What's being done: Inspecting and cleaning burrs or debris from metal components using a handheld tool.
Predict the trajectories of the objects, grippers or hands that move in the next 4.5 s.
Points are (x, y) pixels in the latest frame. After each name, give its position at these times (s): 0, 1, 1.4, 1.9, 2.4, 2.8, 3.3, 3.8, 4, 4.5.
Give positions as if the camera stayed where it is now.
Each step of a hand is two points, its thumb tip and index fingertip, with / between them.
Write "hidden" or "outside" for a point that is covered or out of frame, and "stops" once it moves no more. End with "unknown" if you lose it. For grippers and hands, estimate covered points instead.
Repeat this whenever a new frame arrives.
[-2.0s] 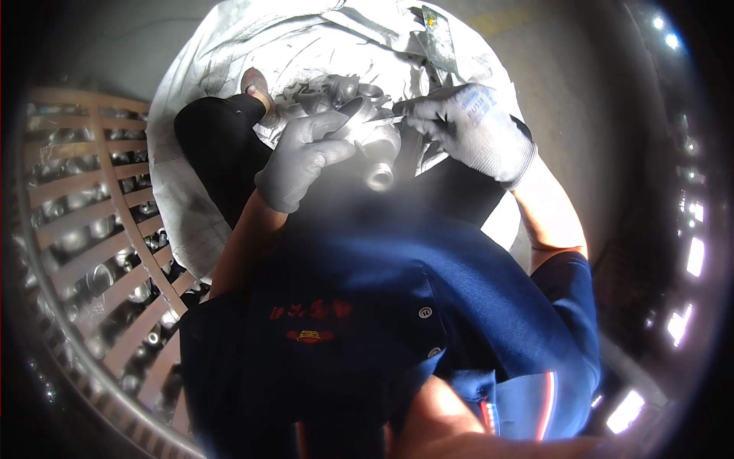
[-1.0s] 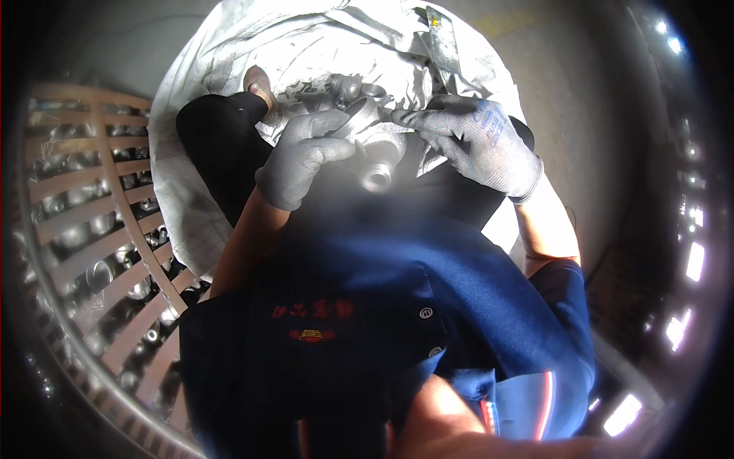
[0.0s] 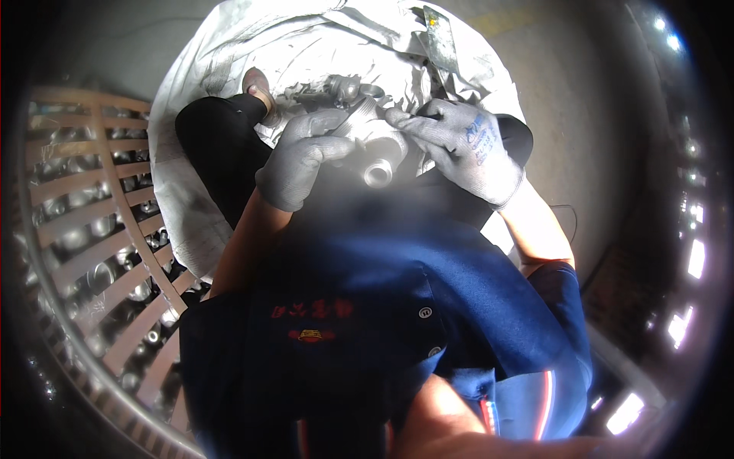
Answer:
metal pipe fitting: (374, 138) (374, 138) (376, 140) (377, 141) (371, 134) (373, 137) (372, 132) (379, 149) (377, 153) (383, 157)
thin metal scraper tool: (397, 125) (404, 117) (393, 115) (395, 134) (430, 107) (400, 126) (413, 116) (382, 99) (389, 99) (379, 98)
left hand: (344, 145)/(358, 141) (345, 149)/(362, 136) (353, 147)/(358, 149) (358, 150)/(362, 151) (347, 149)/(358, 138) (354, 149)/(358, 149) (349, 143)/(357, 142) (355, 157)/(359, 154) (359, 158)/(366, 156) (365, 162)/(373, 161)
right hand: (423, 138)/(398, 119) (437, 140)/(420, 124) (434, 133)/(425, 126) (428, 137)/(408, 127) (438, 133)/(416, 121) (427, 134)/(421, 125) (430, 136)/(423, 125) (375, 136)/(367, 109) (382, 143)/(372, 105) (380, 147)/(365, 110)

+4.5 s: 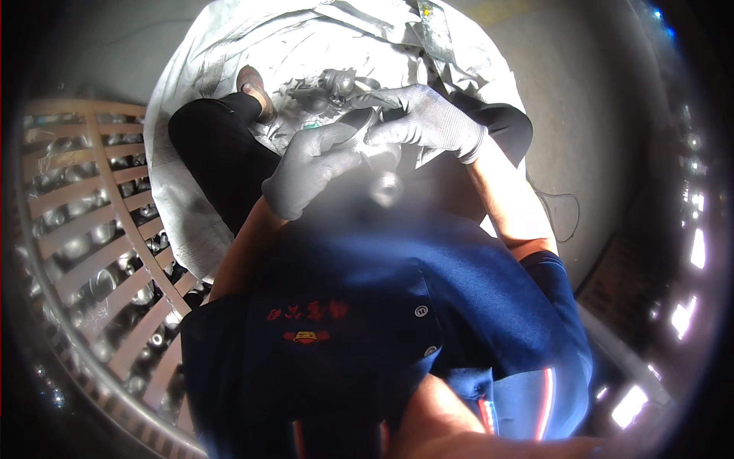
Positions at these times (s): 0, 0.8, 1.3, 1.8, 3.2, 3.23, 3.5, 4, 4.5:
metal pipe fitting: (377, 153) (372, 130) (379, 112) (396, 119) (385, 113) (383, 110) (377, 102) (374, 103) (360, 98)
thin metal scraper tool: (372, 92) (436, 85) (455, 124) (466, 120) (480, 87) (480, 87) (467, 85) (457, 88) (444, 93)
left hand: (359, 159)/(367, 156) (346, 146)/(358, 135) (363, 140)/(363, 101) (388, 152)/(387, 115) (320, 104)/(322, 86) (317, 102)/(322, 86) (324, 109)/(343, 102) (329, 113)/(333, 98) (323, 97)/(313, 78)
right hand: (373, 143)/(358, 104) (410, 116)/(393, 102) (400, 135)/(403, 105) (403, 140)/(406, 112) (431, 95)/(424, 83) (432, 93)/(424, 81) (434, 87)/(419, 79) (429, 94)/(414, 81) (417, 93)/(403, 90)

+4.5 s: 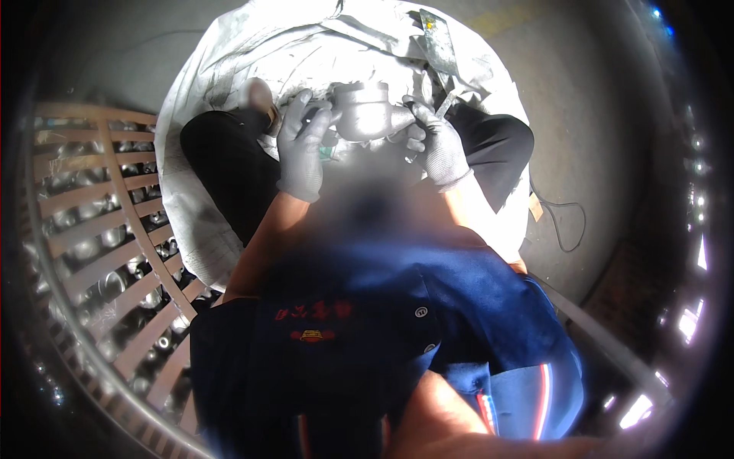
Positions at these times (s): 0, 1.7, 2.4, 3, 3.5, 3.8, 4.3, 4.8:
metal pipe fitting: (365, 112) (257, 148) hidden hidden hidden hidden hidden hidden
thin metal scraper tool: (445, 106) hidden (379, 163) (371, 126) (363, 90) hidden hidden hidden
left hand: (329, 111)/(319, 93) (200, 150)/(204, 141) (34, 323)/(35, 326) (207, 180)/(184, 176) (123, 211)/(113, 203) (52, 238)/(36, 234) (219, 48)/(225, 32) (284, 24)/(309, 27)
right hand: (419, 106)/(406, 104) (371, 157)/(355, 161) (378, 175)/(368, 164) (393, 181)/(379, 176) (380, 104)/(369, 89) (367, 89)/(357, 75) (393, 64)/(381, 48) (320, 7)/outside

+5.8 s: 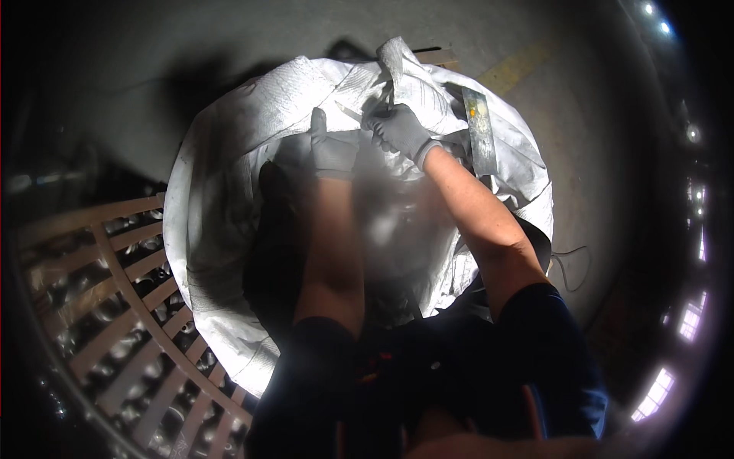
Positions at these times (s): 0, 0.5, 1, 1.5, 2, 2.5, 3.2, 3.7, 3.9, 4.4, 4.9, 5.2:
thin metal scraper tool: (353, 115) (379, 119) (350, 114) (409, 160) (458, 203) (475, 186) (497, 183) (482, 178) (476, 175) (459, 170) (382, 160) hidden
rectangular metal plate with yellow paste: (479, 132) (479, 132) (479, 132) (479, 132) (479, 132) (479, 132) (479, 132) (459, 122) (481, 136) (483, 111) (296, 135) (147, 140)
left hand: (321, 114)/(333, 101) (315, 115)/(333, 95) (321, 111)/(346, 107) (326, 108)/(340, 97) (349, 181)/(340, 178) (354, 195)/(342, 179) (401, 192)/(397, 177) unknown
right hand: (372, 124)/(369, 130) (395, 143)/(387, 132) (367, 153)/(355, 119) (415, 202)/(400, 188) (463, 221)/(456, 216) (482, 210)/(470, 200) (475, 199)/(469, 193) (490, 171)/(485, 172) (473, 157)/(472, 161) (482, 164)/(488, 175) (352, 206)/(345, 194) (220, 197)/(209, 183)

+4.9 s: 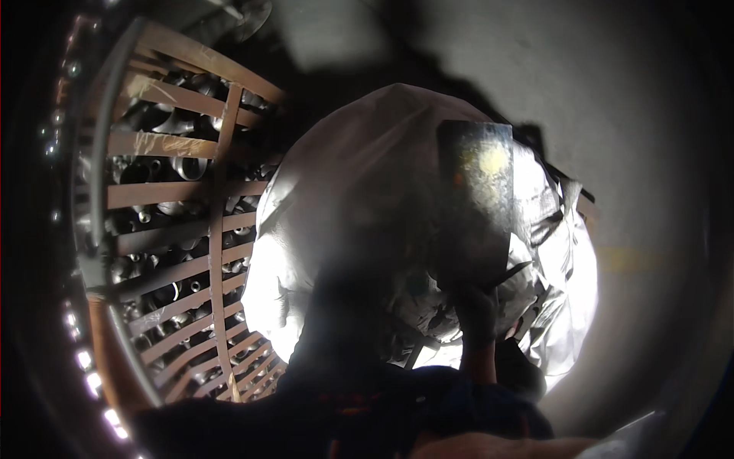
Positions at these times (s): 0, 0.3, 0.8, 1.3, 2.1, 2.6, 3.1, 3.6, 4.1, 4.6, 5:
thin metal scraper tool: (509, 274) hidden hidden hidden hidden outside outside (177, 20) (167, 21) (163, 19) outside
rectangular metal plate with yellow paste: (476, 201) (378, 96) (118, 44) (123, 53) (125, 44) (125, 44) (125, 44) (125, 44) (124, 48) (133, 48) (131, 26)
left hand: (100, 238)/(96, 232) (114, 247)/(105, 237) (131, 237)/(125, 234) (136, 243)/(125, 230) (149, 246)/(136, 225) (147, 240)/(139, 227) (148, 210)/(155, 215) (155, 237)/(155, 229) (170, 264)/(162, 245) (132, 230)/(123, 233) (156, 15)/(165, 23)
right hand: (466, 283)/(467, 270) (413, 218)/(411, 195) (145, 93)/(143, 98) (136, 96)/(144, 104) outside outside (155, 16)/(169, 20) (177, 32)/(182, 28) (166, 26)/(174, 24) (173, 19)/(177, 13) outside

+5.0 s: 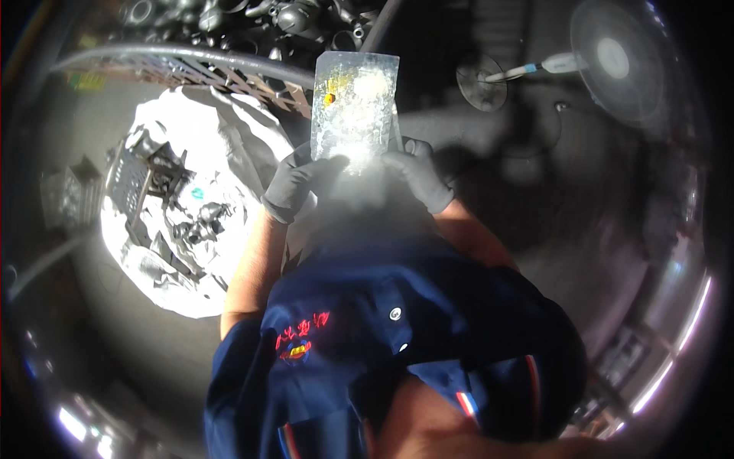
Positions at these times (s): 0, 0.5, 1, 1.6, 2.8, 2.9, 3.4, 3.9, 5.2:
thin metal scraper tool: (398, 132) (413, 124) (383, 119) (386, 110) (413, 85) (416, 108) (414, 101) hidden (359, 89)
rectangular metal plate with yellow paste: (356, 111) (374, 100) (364, 95) (375, 81) (402, 75) (406, 74) (403, 75) (372, 73) (349, 59)
left hand: (331, 152)/(337, 143) (375, 155)/(377, 152) (365, 148)/(368, 139) (372, 137)/(375, 126) (399, 138)/(400, 126) (406, 140)/(406, 128) (407, 142)/(407, 130) (370, 120)/(371, 115) (344, 93)/(345, 98)
right hand: (384, 153)/(390, 157) (445, 143)/(427, 118) (420, 143)/(398, 123) (409, 140)/(400, 120) (422, 121)/(412, 100) (417, 133)/(410, 111) (421, 131)/(412, 113) (404, 128)/(395, 113) (376, 100)/(368, 89)

